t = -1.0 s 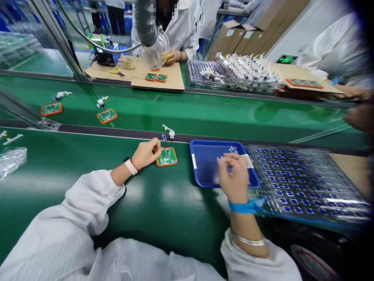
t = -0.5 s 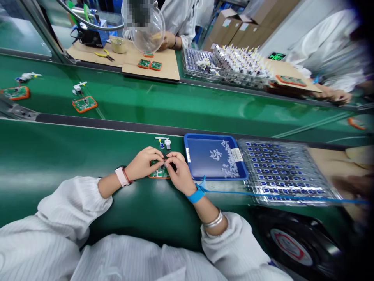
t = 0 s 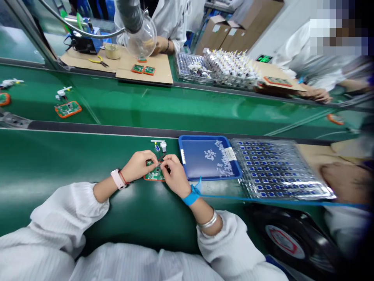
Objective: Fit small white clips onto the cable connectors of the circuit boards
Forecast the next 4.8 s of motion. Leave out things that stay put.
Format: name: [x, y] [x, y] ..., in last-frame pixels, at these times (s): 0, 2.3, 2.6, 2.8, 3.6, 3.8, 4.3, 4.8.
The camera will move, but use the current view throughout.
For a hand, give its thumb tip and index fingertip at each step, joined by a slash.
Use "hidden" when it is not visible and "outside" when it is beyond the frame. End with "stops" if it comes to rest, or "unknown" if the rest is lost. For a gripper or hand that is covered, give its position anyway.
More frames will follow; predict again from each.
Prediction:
right hand: [164, 165]/[161, 169] [214, 156]/[212, 159] [214, 156]/[212, 158] [213, 156]/[211, 158] [217, 156]/[215, 159] [188, 158]/[186, 161] [161, 165]/[159, 167] [161, 163]/[159, 166]

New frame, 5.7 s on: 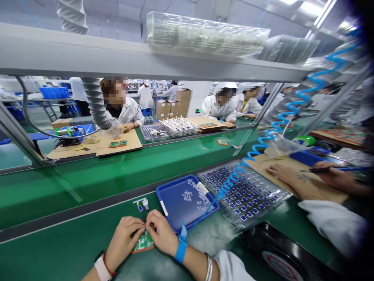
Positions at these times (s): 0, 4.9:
green circuit board in orange case with cables: [143, 240] [88, 190]
left hand: [146, 228]/[147, 229] [78, 278]/[90, 242]
right hand: [149, 227]/[147, 230] [142, 235]/[143, 242]

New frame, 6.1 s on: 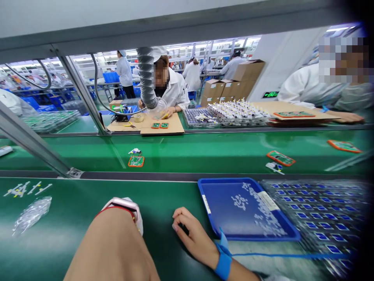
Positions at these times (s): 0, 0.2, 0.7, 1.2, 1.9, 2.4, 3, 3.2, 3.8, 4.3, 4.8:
green circuit board in orange case with cables: [281, 158] [281, 158] [281, 158] [281, 158] [281, 158] [281, 158] [281, 158] [281, 158] [281, 158] [212, 162] [178, 162]
left hand: [78, 276]/[95, 244] outside outside outside outside outside/[83, 278] outside/[94, 260] [116, 232]/[124, 214] [201, 147]/[197, 155] [197, 168]/[197, 165] [176, 167]/[167, 158]
right hand: [175, 224]/[176, 231] [175, 224]/[177, 231] [175, 225]/[176, 231] [175, 225]/[176, 232] [175, 225]/[176, 233] [175, 226]/[175, 233] [175, 226]/[176, 234] [175, 226]/[176, 233] [185, 228]/[183, 231] [256, 203]/[257, 208] [250, 205]/[250, 209]

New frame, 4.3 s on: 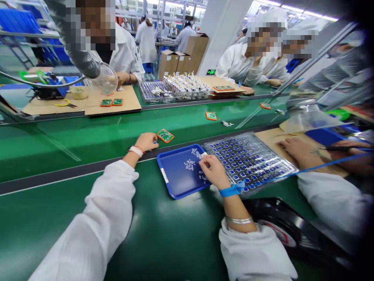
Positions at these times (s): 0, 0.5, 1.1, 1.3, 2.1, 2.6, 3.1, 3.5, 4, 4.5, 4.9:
green circuit board in orange case with cables: [165, 136] [130, 142] [122, 181] [125, 210] [124, 210] [130, 206] [127, 207] [119, 212] [123, 212] [123, 195] [100, 137]
left hand: [156, 144]/[157, 141] [136, 147]/[125, 140] [135, 184]/[130, 167] [139, 212]/[140, 193] [138, 194]/[139, 196] [138, 196]/[140, 192] [138, 196]/[140, 193] [140, 194]/[142, 195] [139, 193]/[140, 196] [137, 194]/[134, 171] [107, 141]/[95, 128]
right hand: [200, 161]/[201, 165] [196, 164]/[197, 167] [169, 179]/[168, 183] [144, 195]/[145, 198] [146, 192]/[145, 197] [195, 166]/[197, 169] [195, 166]/[196, 169] [144, 194]/[145, 198] [144, 193]/[144, 199] [196, 162]/[197, 164] [195, 168]/[197, 170]

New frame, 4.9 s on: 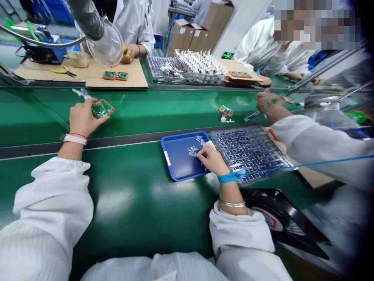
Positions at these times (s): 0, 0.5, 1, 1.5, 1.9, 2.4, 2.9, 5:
green circuit board in orange case with cables: [102, 109] [89, 117] [64, 122] stops
green circuit board in orange case with cables: hidden [150, 56] [141, 143] [143, 167] [141, 182] [139, 181] [142, 178] [108, 102]
left hand: [110, 118]/[96, 101] [100, 118]/[95, 110] [139, 146]/[135, 124] [146, 178]/[146, 156] [145, 174]/[147, 176] [142, 172]/[143, 175] [148, 190]/[146, 171] [115, 112]/[101, 97]
right hand: [198, 154]/[199, 156] [199, 154]/[199, 157] [199, 153]/[199, 156] [185, 155]/[184, 159] [148, 174]/[148, 177] [147, 173]/[147, 178] [200, 151]/[201, 154] [197, 152]/[197, 155]

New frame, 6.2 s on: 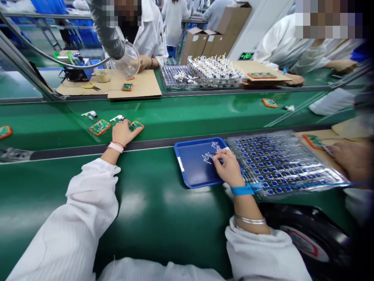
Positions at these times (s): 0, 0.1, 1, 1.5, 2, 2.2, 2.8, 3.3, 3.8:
green circuit board in orange case with cables: [136, 126] [134, 128] [149, 189] stops
left hand: [137, 129]/[129, 123] [139, 133]/[130, 125] [156, 180]/[157, 181] [155, 179]/[157, 183] [155, 178]/[156, 178] [155, 178]/[156, 179] [159, 178]/[160, 180] [157, 180]/[158, 182] [156, 179]/[156, 180]
right hand: [214, 158]/[214, 161] [214, 157]/[214, 160] [160, 179]/[159, 182] [161, 179]/[161, 183] [214, 159]/[216, 163] [214, 164]/[216, 167] [173, 175]/[173, 179] [161, 180]/[160, 183] [161, 180]/[160, 184]

